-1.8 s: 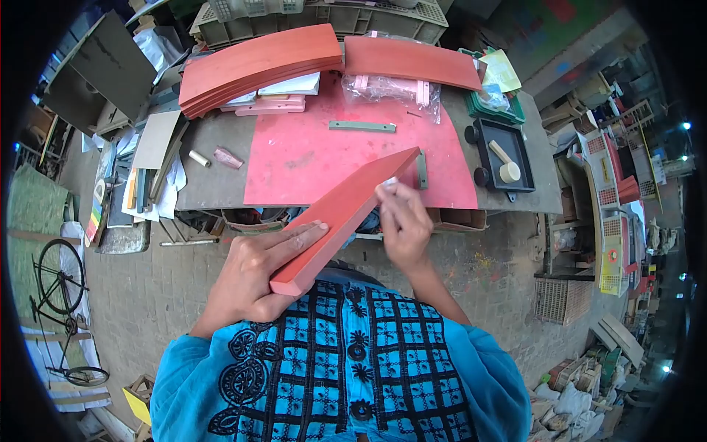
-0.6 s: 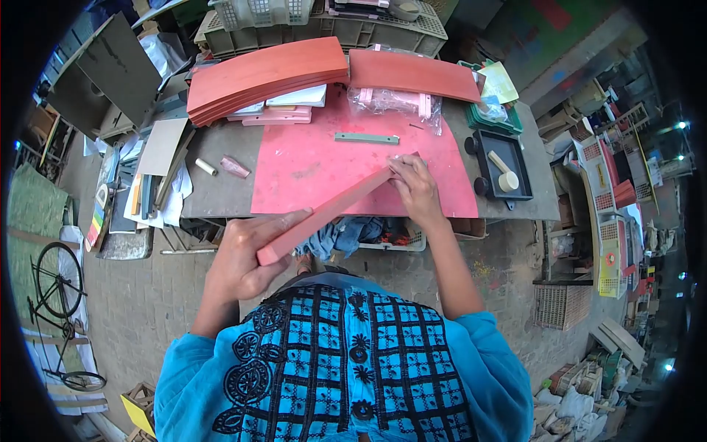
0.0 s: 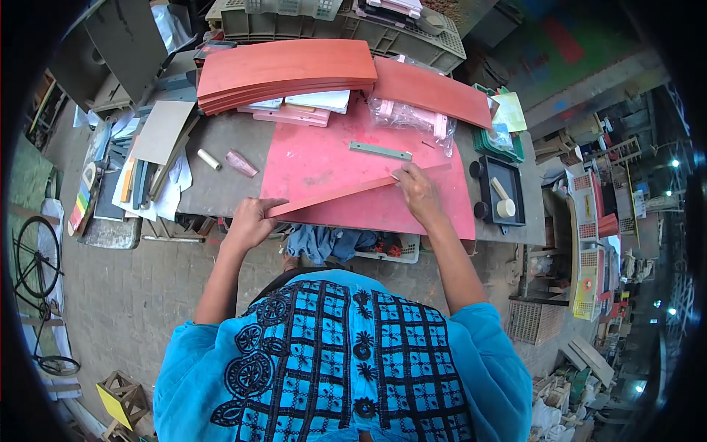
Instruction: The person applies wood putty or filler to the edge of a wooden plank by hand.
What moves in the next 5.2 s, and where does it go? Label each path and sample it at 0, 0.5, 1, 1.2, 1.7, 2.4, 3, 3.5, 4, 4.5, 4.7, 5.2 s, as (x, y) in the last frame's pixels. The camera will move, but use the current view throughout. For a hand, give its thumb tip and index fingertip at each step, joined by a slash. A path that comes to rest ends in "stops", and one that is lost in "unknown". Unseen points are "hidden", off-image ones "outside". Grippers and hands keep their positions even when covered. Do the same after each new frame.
red wooden plank: (356, 190) (350, 184) (343, 182) (347, 186) (345, 184) (340, 177) (343, 179) (358, 182) (367, 186) (367, 185) (366, 185) (362, 189)
small white sandpaper piece: (397, 175) (351, 182) (362, 194) (371, 197) (392, 204) (390, 200) (390, 201) (410, 182) (389, 181) (435, 170) (405, 174) (413, 179)
left hand: (273, 218)/(285, 202) (300, 202)/(312, 185) (303, 204)/(316, 179) (304, 212)/(318, 187) (303, 209)/(320, 179) (282, 212)/(313, 188) (315, 210)/(344, 181) (334, 208)/(366, 175) (350, 200)/(360, 183) (350, 194)/(356, 184) (352, 192)/(355, 185) (355, 199)/(355, 190)
right hand: (399, 181)/(396, 173) (351, 198)/(347, 184) (363, 214)/(357, 182) (373, 216)/(368, 179) (393, 213)/(398, 175) (390, 207)/(400, 169) (388, 207)/(399, 171) (406, 194)/(408, 182) (392, 198)/(387, 181) (424, 185)/(421, 168) (403, 190)/(397, 176) (412, 192)/(406, 181)

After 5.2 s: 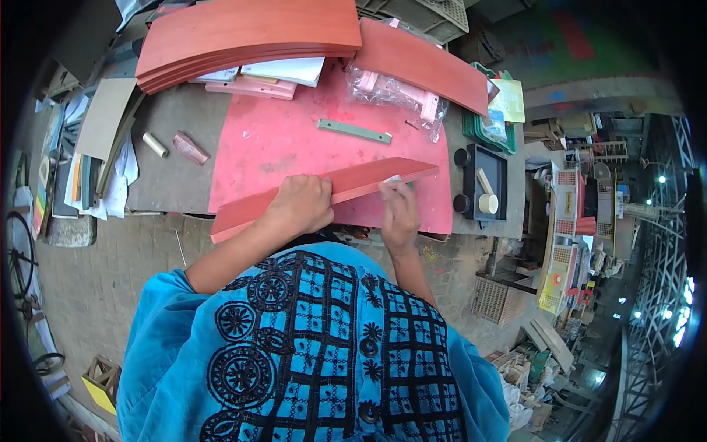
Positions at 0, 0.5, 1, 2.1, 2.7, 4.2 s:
red wooden plank: (329, 188) (327, 185) (333, 182) (334, 181) (331, 183) (344, 175)
small white sandpaper piece: (392, 181) (423, 171) (439, 166) (439, 162) (419, 168) (439, 165)
right hand: (389, 197)/(383, 185) (418, 185)/(416, 170) (430, 181)/(429, 163) (431, 177)/(435, 160) (420, 182)/(419, 167) (443, 177)/(442, 166)

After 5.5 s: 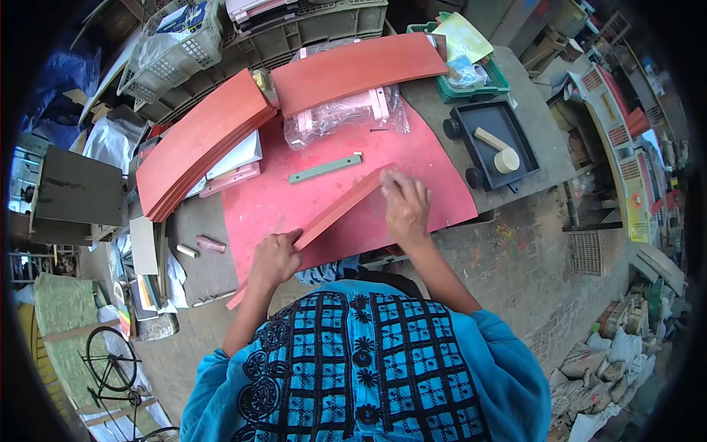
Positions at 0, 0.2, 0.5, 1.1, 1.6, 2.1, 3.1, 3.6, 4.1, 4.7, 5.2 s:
red wooden plank: (315, 229) (312, 231) (311, 232) (301, 230) (287, 239) (283, 242) (299, 234) (315, 225) (322, 187) (312, 217) (310, 216)
small white sandpaper piece: (387, 177) (363, 193) (354, 200) (310, 230) (323, 211) (281, 241) (376, 174) (403, 166) (404, 132) (367, 205) (370, 254)
left hand: (294, 252)/(297, 233) (297, 252)/(298, 232) (299, 254)/(299, 235) (294, 243)/(290, 234) (278, 256)/(278, 244) (257, 269)/(263, 251) (257, 275)/(265, 257) (284, 256)/(288, 238) (287, 255)/(289, 223) (335, 237)/(345, 169) (313, 243)/(319, 166)
right hand: (383, 191)/(383, 173) (364, 207)/(361, 189) (357, 215)/(352, 197) (317, 237)/(312, 223) (325, 227)/(314, 209) (286, 255)/(276, 241) (373, 186)/(366, 172) (400, 167)/(395, 165) (405, 153)/(394, 126) (389, 227)/(357, 214) (395, 271)/(343, 274)

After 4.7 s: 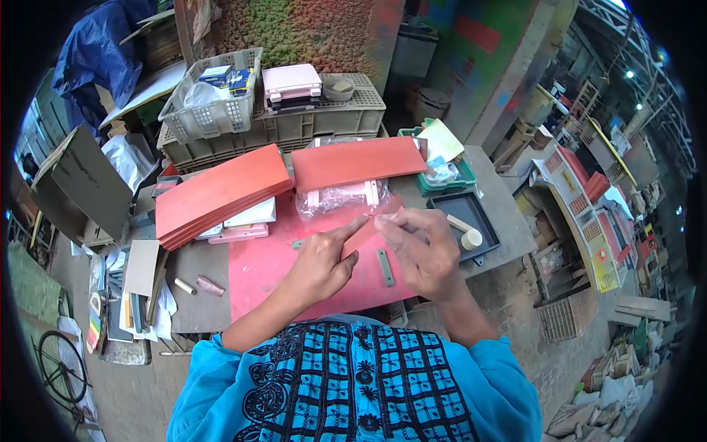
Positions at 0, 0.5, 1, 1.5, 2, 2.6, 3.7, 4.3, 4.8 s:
red wooden plank: (337, 245) (342, 237) (355, 245) (360, 240) (371, 246) (366, 249) (297, 272) (297, 277) (304, 307)
small white sandpaper piece: (383, 221) (392, 225) (410, 232) (412, 238) (425, 238) (426, 242) hidden (371, 265) hidden
left hand: (351, 260)/(362, 217) (341, 255)/(353, 208) (361, 252)/(377, 209) (369, 246)/(382, 202) (382, 254)/(398, 213) (378, 255)/(397, 217) (372, 271)/(379, 229) (318, 313)/(335, 258) (326, 342)/(339, 296)
right hand: (392, 239)/(381, 221) (399, 244)/(386, 223) (421, 254)/(404, 236) (412, 257)/(389, 228) (436, 257)/(426, 238) (441, 256)/(428, 242) (409, 262)/(394, 245) (379, 279)/(365, 263) (361, 329)/(346, 308)

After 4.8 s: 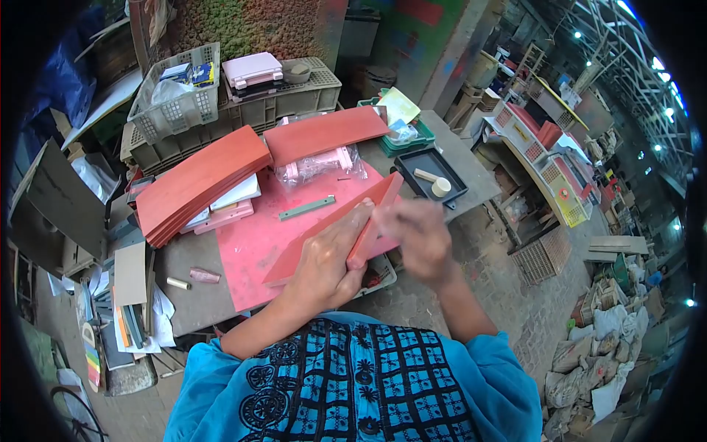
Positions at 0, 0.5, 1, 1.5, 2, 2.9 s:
red wooden plank: (335, 227) (357, 242) (373, 244) (375, 250) (372, 251) (366, 253)
left hand: (359, 257)/(365, 208) (385, 262)/(388, 219) (399, 262)/(405, 219) (404, 271)/(412, 228) (399, 274)/(406, 230) (400, 278)/(400, 229)
right hand: (389, 233)/(377, 211) (424, 220)/(425, 184) (440, 256)/(446, 248) (428, 259)/(425, 245) (420, 266)/(419, 249) (417, 290)/(408, 280)

